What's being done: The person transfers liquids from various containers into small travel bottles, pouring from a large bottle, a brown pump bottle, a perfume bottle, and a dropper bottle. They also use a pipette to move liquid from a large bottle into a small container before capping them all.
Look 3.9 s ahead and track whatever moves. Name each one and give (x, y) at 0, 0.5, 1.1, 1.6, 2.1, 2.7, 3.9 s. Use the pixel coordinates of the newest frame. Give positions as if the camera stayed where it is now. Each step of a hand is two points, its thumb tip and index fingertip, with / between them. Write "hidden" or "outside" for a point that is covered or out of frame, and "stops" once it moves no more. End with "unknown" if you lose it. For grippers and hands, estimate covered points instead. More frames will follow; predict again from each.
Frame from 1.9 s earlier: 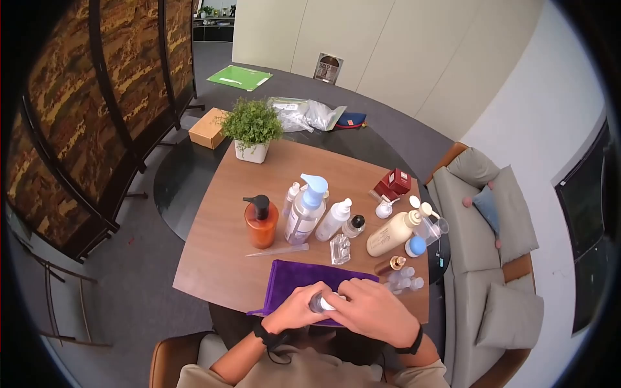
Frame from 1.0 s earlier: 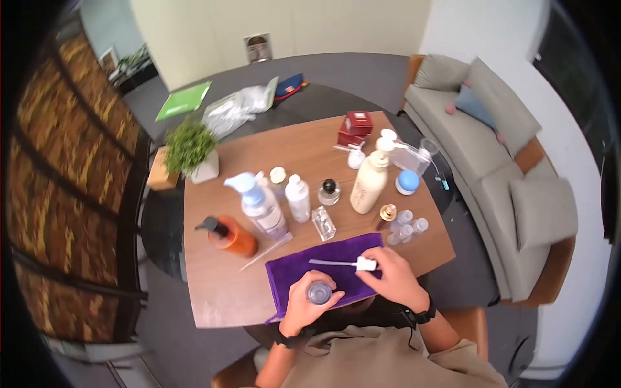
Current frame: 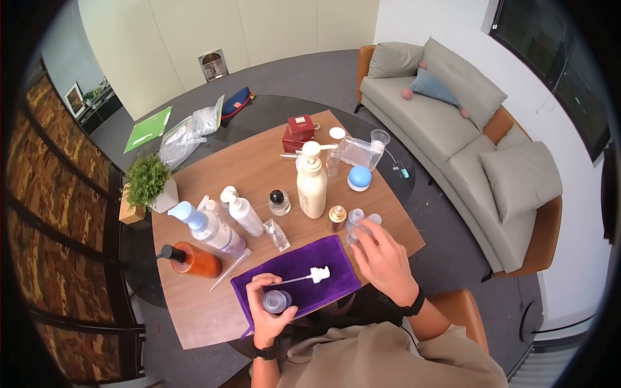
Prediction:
small clear bottle with pink print: (347, 261) (343, 276) (312, 343) (315, 359) (312, 369) (320, 345) (327, 290)
small clear screw cap: (365, 253) (370, 268) hidden hidden hidden hidden hidden
left hand: (300, 306)/(270, 282) (315, 330)/(276, 309) (331, 354)/(324, 332) (328, 373)/(322, 356) (319, 378)/(324, 371) (319, 369)/(301, 342) (291, 318)/(273, 286)
right hand: (356, 247)/(358, 231) (346, 279)/(363, 264) (322, 348)/(306, 339) (327, 370)/(311, 366) (327, 379)/(314, 378) (328, 354)/(309, 333) (319, 296)/(315, 275)

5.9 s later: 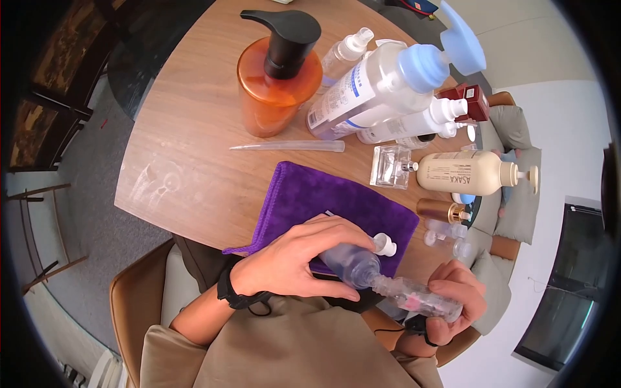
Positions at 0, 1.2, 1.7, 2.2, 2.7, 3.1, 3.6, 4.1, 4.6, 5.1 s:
small clear bottle with pink print: (419, 299) (422, 301) (422, 302) (422, 302) (420, 298) (419, 295) (374, 328) (315, 384) (335, 318) (350, 317)
right hand: (419, 320)/(431, 283) (425, 314)/(433, 279) (425, 316)/(434, 280) (426, 313)/(435, 280) (423, 312)/(434, 277) (425, 308)/(436, 273) (385, 341)/(417, 309) (375, 329)/(386, 312) (381, 338)/(393, 327) (372, 334)/(389, 304)

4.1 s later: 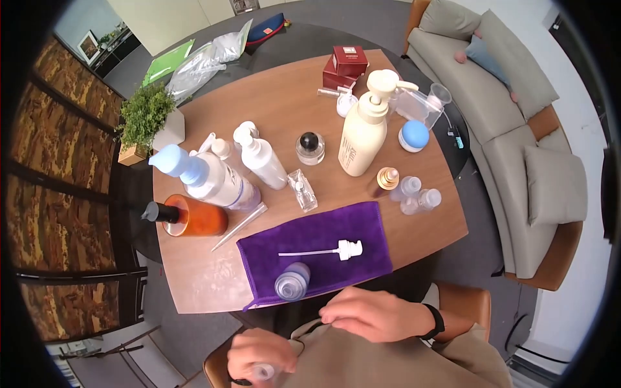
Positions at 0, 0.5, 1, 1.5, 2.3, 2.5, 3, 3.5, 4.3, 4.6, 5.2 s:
small clear bottle with pink print: (264, 372) (324, 327) (340, 321) (348, 324) (344, 315) (355, 259) (340, 191) stops
small clear travel bottle: (417, 203) (417, 203) (417, 203) (417, 203) (417, 203) (417, 203) (417, 203) (417, 203) (354, 308) (343, 311) (344, 315)
small translucent screw cap: (431, 198) (431, 198) (431, 198) (431, 198) (431, 198) (431, 198) (431, 198) (431, 198) (368, 301) (359, 303) (366, 301)
small clear screw cap: hidden hidden (357, 316) (357, 313) (357, 309) (377, 258) (360, 220) (344, 186) stops
left hand: (278, 384)/(285, 366) (347, 337)/(343, 318) (357, 330)/(354, 313) (356, 332)/(352, 319) (356, 327)/(348, 312) (345, 323)/(340, 304) (332, 317)/(333, 307) (337, 317)/(338, 305) (366, 326)/(360, 298) (355, 329)/(347, 305) (353, 333)/(347, 315)
right hand: (336, 328)/(320, 312) (350, 334)/(342, 322) (355, 332)/(348, 301) (359, 329)/(357, 310) (361, 314)/(356, 300) (370, 271)/(369, 250) (345, 202)/(340, 182) (412, 207)/(417, 180) (355, 313)/(362, 297) (352, 324)/(349, 303) (365, 318)/(360, 311)

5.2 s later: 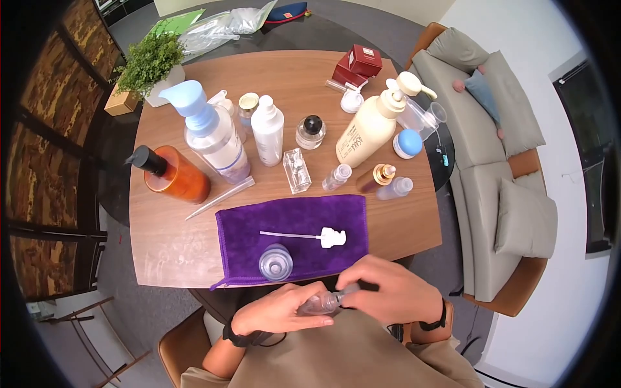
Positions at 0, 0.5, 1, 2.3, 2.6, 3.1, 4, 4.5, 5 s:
small clear travel bottle: (318, 305) (315, 304) (322, 313) (341, 269) (344, 267) (346, 266) (340, 267) (328, 269) (321, 269)
small translucent screw cap: (349, 290) (348, 219) stops
left hand: (330, 323)/(324, 305) (329, 325)/(328, 301) (337, 332)/(344, 297) (301, 293)/(290, 251) (302, 292)/(290, 251) unknown
right hand: (349, 306)/(346, 298) (350, 230)/(354, 219) (330, 330)/(314, 301) (320, 290)/(322, 249) (323, 291)/(323, 247) (320, 292)/(322, 247) (321, 287)/(305, 247) (310, 293)/(287, 251) (306, 296)/(279, 253)

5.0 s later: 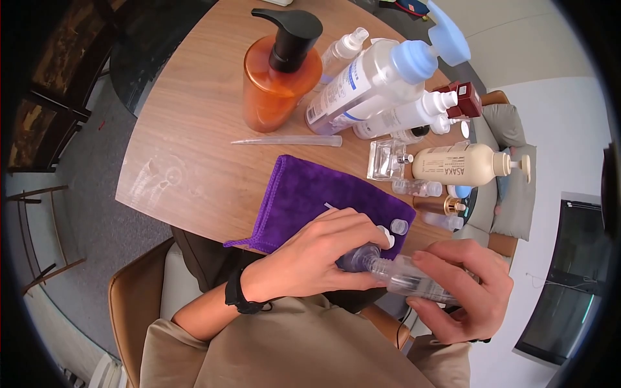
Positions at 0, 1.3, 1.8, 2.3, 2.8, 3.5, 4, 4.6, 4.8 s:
bluish clear bottle: (358, 258) (358, 258) (358, 256) (357, 257) (346, 254) (341, 247) stops
small clear travel bottle: (415, 278) (413, 279) (413, 277) (415, 277) (402, 281) (346, 355) (355, 286) (357, 296) (355, 297)
small translucent screw cap: (399, 227) (399, 227) (399, 227) (399, 227) (399, 227) (403, 229) (408, 275) (379, 296) (382, 302)
left hand: (369, 281)/(383, 246) (362, 280)/(381, 247) (367, 284)/(381, 249) (368, 285)/(381, 249) (371, 293)/(390, 241) (378, 379)/(382, 343) (373, 307)/(380, 288) (377, 313)/(388, 291) (376, 315)/(384, 294)
right hand: (408, 305)/(419, 258) (410, 301)/(420, 261) (411, 296)/(421, 260) (409, 296)/(424, 261) (410, 296)/(432, 262) (415, 255)/(421, 238) (419, 289)/(431, 274) (394, 314)/(403, 284) (391, 317)/(399, 293)

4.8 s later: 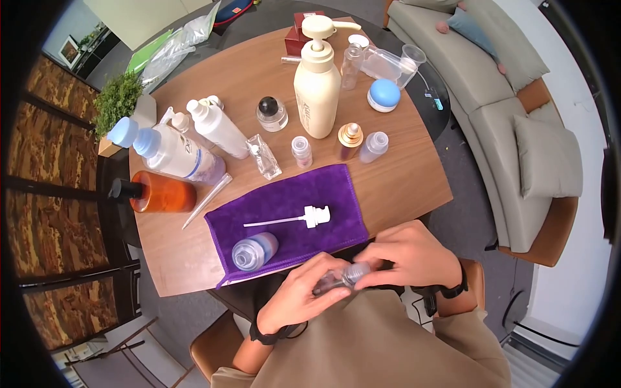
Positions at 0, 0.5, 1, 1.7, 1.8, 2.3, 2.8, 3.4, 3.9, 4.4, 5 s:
small clear travel bottle: (334, 280) (331, 277) (332, 276) (367, 185) stops
small frosted travel bottle: (372, 148) (372, 148) (372, 148) (372, 148) (372, 148) (373, 150) (364, 297) (328, 288) (323, 286) (343, 310) (376, 274)
small translucent screw cap: (356, 274) (354, 270) (351, 269) (377, 182) stops
small frosted screw cap: (378, 141) (378, 141) (378, 141) (378, 141) (378, 141) (382, 141) (365, 207) (340, 282) hidden hidden hidden
left hand: (348, 292)/(347, 266) (347, 292)/(346, 267) (342, 290)/(342, 266) (333, 279)/(337, 268) (331, 280)/(335, 269) (333, 285)/(334, 274) (345, 327)/(337, 256) (338, 308)/(329, 279) (335, 305)/(328, 276) (341, 335)/(349, 294) (264, 337)/(218, 278)
right hand: (364, 287)/(357, 259) (359, 282)/(355, 256) (355, 281)/(352, 264) (375, 197)/(377, 171) (378, 193)/(380, 166) (378, 150)/(385, 133) (360, 309)/(362, 277) (335, 295)/(331, 279) (336, 294)/(323, 276) (340, 269)/(322, 263) (351, 310)/(335, 269)

